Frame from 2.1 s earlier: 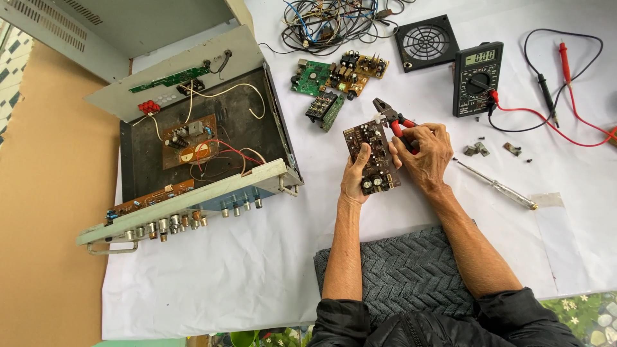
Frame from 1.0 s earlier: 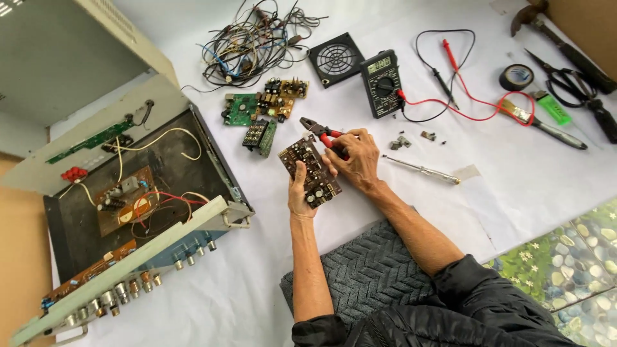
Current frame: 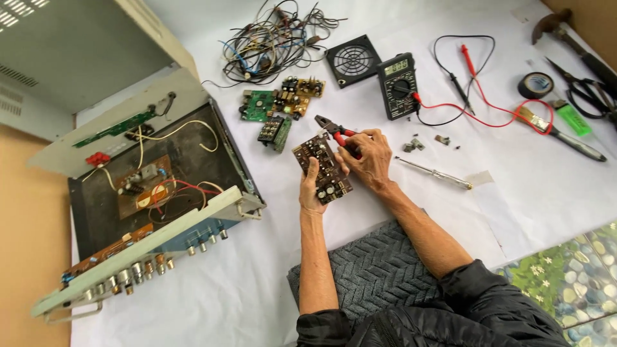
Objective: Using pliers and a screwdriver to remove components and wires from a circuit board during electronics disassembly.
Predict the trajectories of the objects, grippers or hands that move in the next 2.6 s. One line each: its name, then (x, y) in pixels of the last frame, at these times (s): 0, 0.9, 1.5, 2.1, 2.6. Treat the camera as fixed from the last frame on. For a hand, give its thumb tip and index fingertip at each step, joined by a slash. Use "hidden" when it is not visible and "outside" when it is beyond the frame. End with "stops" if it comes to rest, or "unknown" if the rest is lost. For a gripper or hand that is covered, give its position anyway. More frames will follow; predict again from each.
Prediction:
left hand: (312, 155)/(330, 148) (313, 157)/(332, 152) (311, 156)/(332, 152) (309, 159)/(325, 147) (302, 161)/(315, 142)

